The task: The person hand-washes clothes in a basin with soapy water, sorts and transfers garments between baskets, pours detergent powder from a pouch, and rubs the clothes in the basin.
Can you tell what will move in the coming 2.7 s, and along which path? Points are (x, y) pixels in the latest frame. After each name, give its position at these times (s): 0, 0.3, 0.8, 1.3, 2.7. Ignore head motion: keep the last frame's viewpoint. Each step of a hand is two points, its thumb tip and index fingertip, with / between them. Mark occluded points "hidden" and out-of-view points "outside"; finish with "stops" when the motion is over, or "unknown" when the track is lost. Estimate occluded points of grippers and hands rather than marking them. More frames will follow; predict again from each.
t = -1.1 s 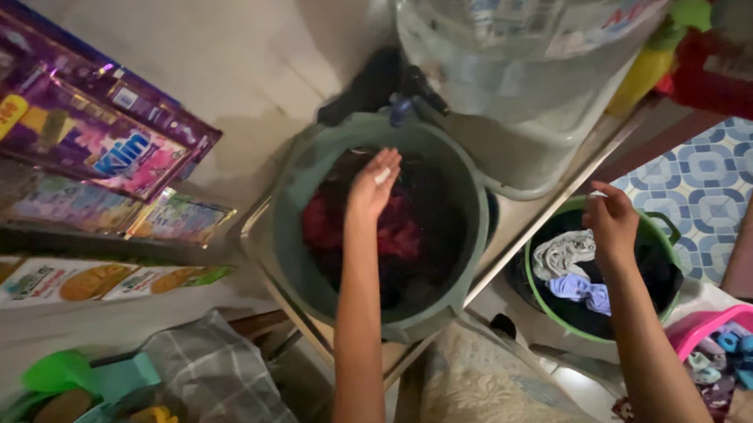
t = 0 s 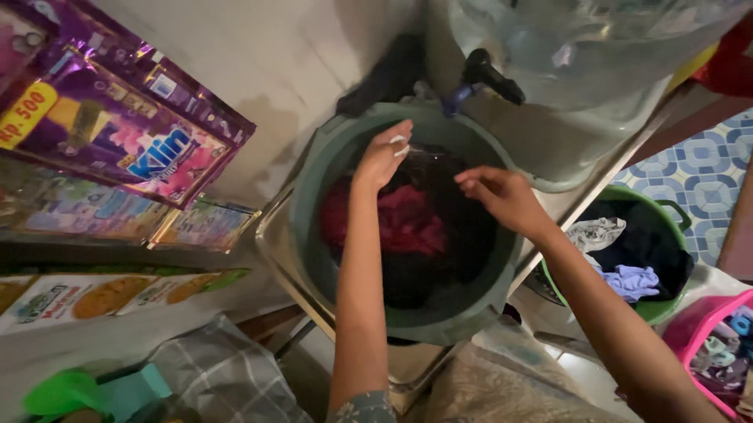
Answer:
red garment: (394, 221) (394, 221) (394, 221) (394, 221) (378, 203)
left hand: (405, 142)/(409, 124) (396, 138)/(402, 122) (375, 190)/(388, 175) (380, 200)/(390, 189) (395, 231)/(410, 220)
right hand: (470, 183)/(461, 179) (464, 180)/(455, 178) (469, 193)/(460, 190) (467, 199)/(458, 198) (439, 237)/(423, 228)

